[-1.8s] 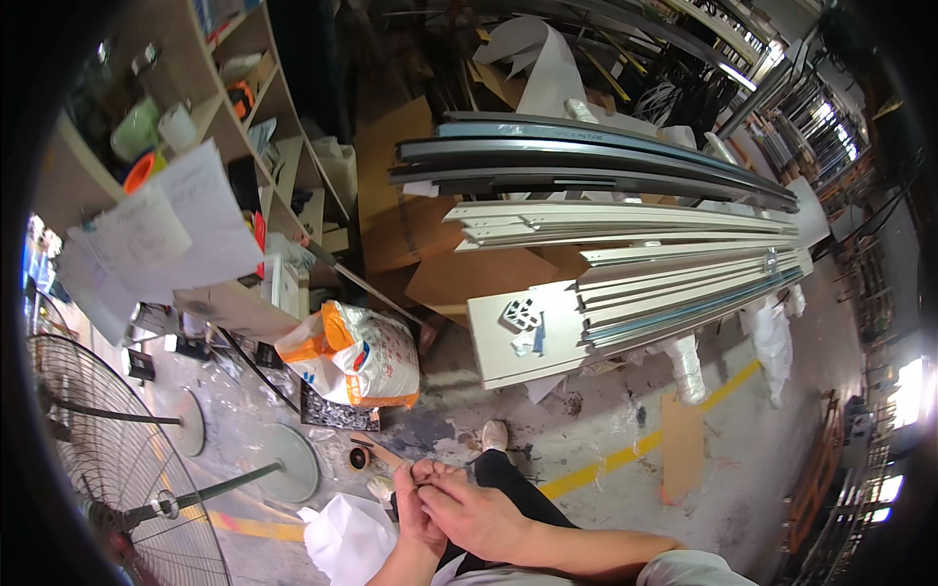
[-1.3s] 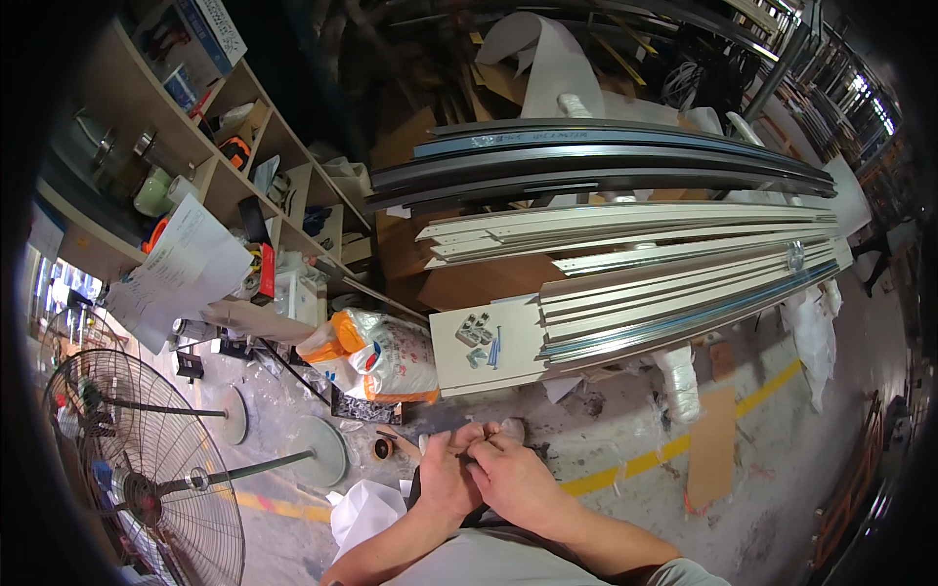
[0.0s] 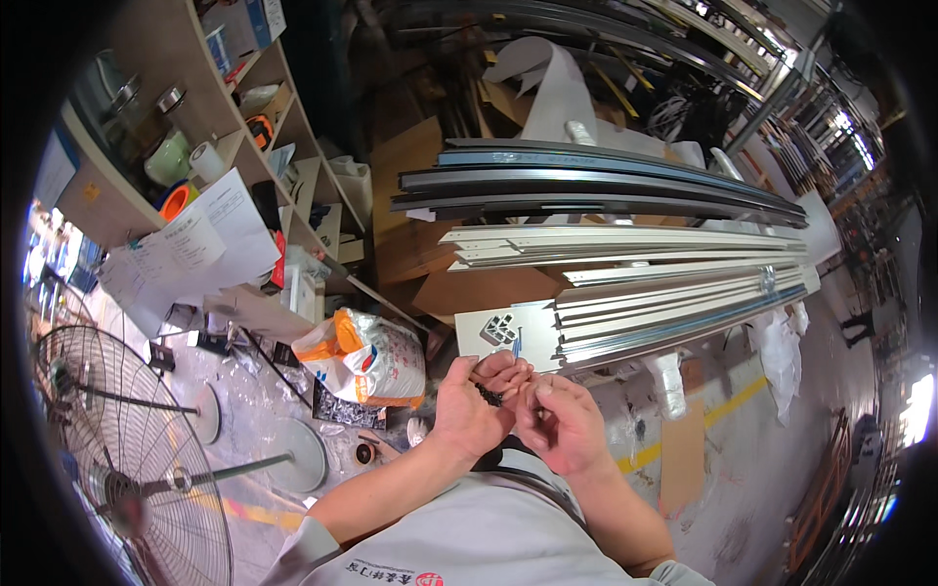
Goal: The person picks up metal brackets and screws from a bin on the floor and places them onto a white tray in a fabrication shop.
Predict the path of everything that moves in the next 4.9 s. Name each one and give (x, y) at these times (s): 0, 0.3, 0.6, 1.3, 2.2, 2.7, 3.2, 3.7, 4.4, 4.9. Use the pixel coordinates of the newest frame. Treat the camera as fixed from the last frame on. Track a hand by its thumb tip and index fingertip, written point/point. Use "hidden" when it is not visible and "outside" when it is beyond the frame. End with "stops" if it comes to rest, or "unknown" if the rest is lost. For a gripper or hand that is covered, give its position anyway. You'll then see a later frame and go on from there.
handful of small black screws: (490, 396) (495, 397) (493, 397) (490, 391) (463, 392) (472, 404) (473, 408) (475, 405) (475, 398) (470, 395)
left hand: (475, 358)/(505, 362) (473, 360)/(514, 360) (469, 362)/(512, 359) (470, 354)/(513, 354) (442, 355)/(478, 355) (444, 364)/(502, 360) (446, 365)/(509, 362) (449, 359)/(512, 359) (449, 353)/(508, 349) (441, 350)/(500, 349)
right hand: (537, 397)/(530, 404) (510, 410)/(520, 405) (509, 407)/(513, 404) (525, 397)/(521, 394) (581, 385)/(548, 374) (487, 414)/(481, 390) (489, 411)/(485, 397) (496, 404)/(500, 398) (494, 409)/(496, 401) (536, 395)/(529, 397)

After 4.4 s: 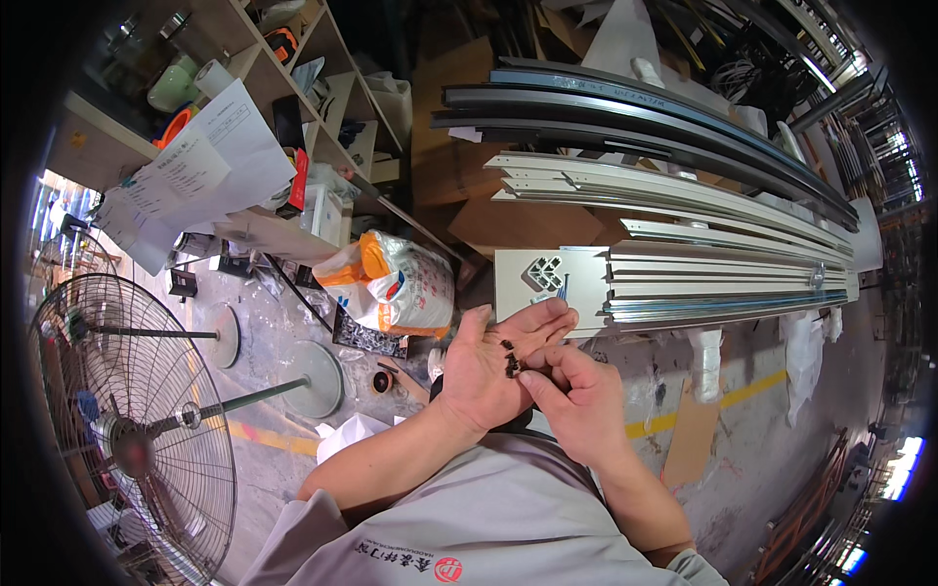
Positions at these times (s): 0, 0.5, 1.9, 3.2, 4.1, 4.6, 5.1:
handful of small black screws: (510, 360) (505, 359) (519, 373) (512, 354) (486, 303) (492, 302) (498, 301)
left hand: (484, 302)/(557, 307) (475, 298)/(548, 307) (509, 331)/(560, 332) (516, 328)/(533, 305) (488, 275)/(500, 263) (494, 264)/(505, 263) (507, 267)/(512, 261)
right hand: (531, 377)/(534, 367) (586, 375)/(577, 376) (565, 375)/(568, 337) (548, 358)/(566, 313) (544, 312)/(547, 282) (583, 334)/(587, 312) (562, 335)/(567, 309)

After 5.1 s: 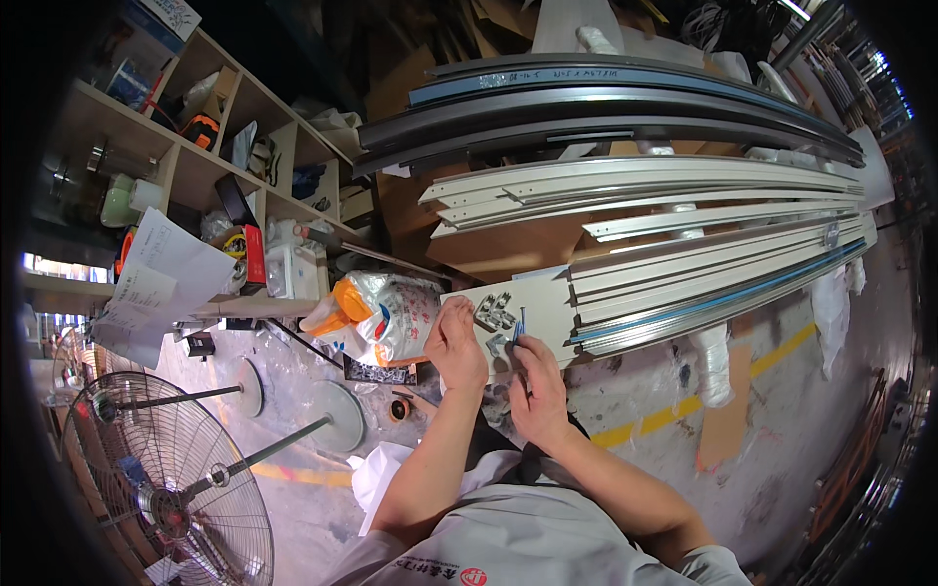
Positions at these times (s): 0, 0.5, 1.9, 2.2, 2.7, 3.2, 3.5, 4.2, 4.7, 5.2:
handful of small black screws: (460, 344) (464, 339) (482, 328) stops
clear plastic bag of hardware: (831, 231) (831, 231) (831, 231) (831, 231) (831, 231) (840, 235) (866, 240) (558, 368) (531, 331) (531, 326)
left hand: (454, 310)/(461, 302) (462, 321)/(464, 299) (400, 325)/(406, 307) (370, 344)/(377, 342) (568, 317)/(556, 315) (657, 335)/(648, 335) (637, 370)/(633, 369) (524, 359)/(535, 354) (522, 301)/(520, 297) (503, 282)/(505, 272)
right hand: (521, 376)/(520, 350) (515, 364)/(518, 340) (609, 411)/(617, 393) (799, 344)/(799, 334) (838, 241)/(837, 234) (840, 241)/(842, 240) (864, 247)/(864, 244) (582, 390)/(575, 381) (553, 361)/(547, 365) (542, 385)/(551, 346)

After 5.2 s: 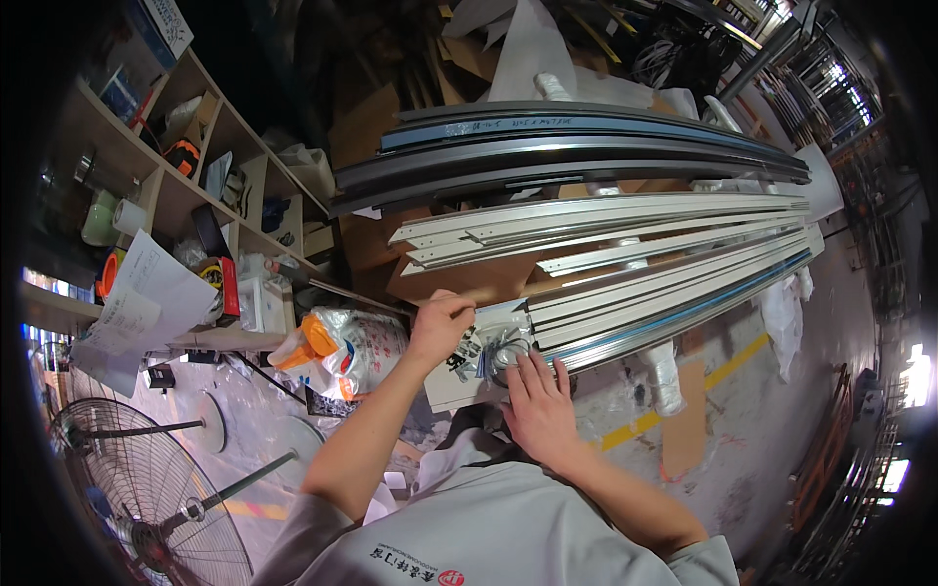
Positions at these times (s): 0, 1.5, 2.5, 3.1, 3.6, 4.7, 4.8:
white printed paper label: hidden hidden hidden (811, 239) (818, 240) (826, 322) (825, 339)
left hand: (472, 315)/(473, 306) (672, 463)/(668, 466) (805, 363)/(799, 360) (818, 313)/(814, 316) (823, 309)/(818, 309) (825, 331)/(823, 326) (826, 347)/(824, 340)
right hand: (512, 404)/(519, 370) (659, 471)/(640, 465) (762, 428)/(751, 434) (820, 262)/(809, 265) (821, 240)/(819, 239) (836, 324)/(833, 319) (834, 340)/(831, 336)

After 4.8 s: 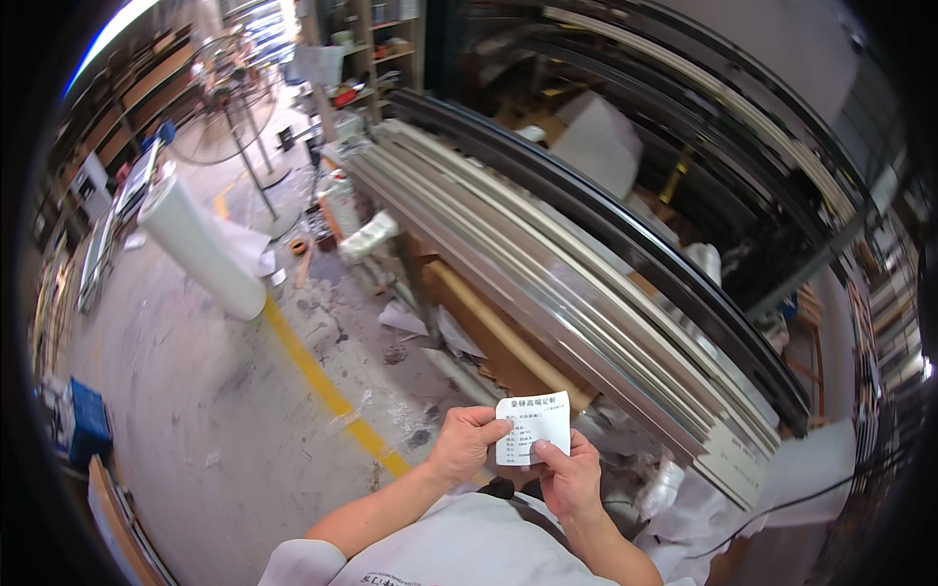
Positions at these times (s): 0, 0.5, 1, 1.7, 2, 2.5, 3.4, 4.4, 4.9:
white printed paper label: (532, 429) (361, 363) (248, 294) (249, 223) (265, 179) (310, 144) (364, 149) stops
left hand: (511, 424)/(522, 419) (346, 370)/(355, 371) (235, 283)/(240, 276) (260, 207)/(262, 209) (273, 168)/(277, 167) (305, 145)/(305, 149) (356, 144)/(360, 147) (355, 146)/(357, 150) (351, 149)/(353, 153)
right hand: (541, 445)/(543, 433) (351, 373)/(354, 362) (248, 301)/(250, 299) (256, 208)/(261, 210) (274, 160)/(279, 162) (320, 125)/(322, 126) (351, 151)/(360, 142) stops

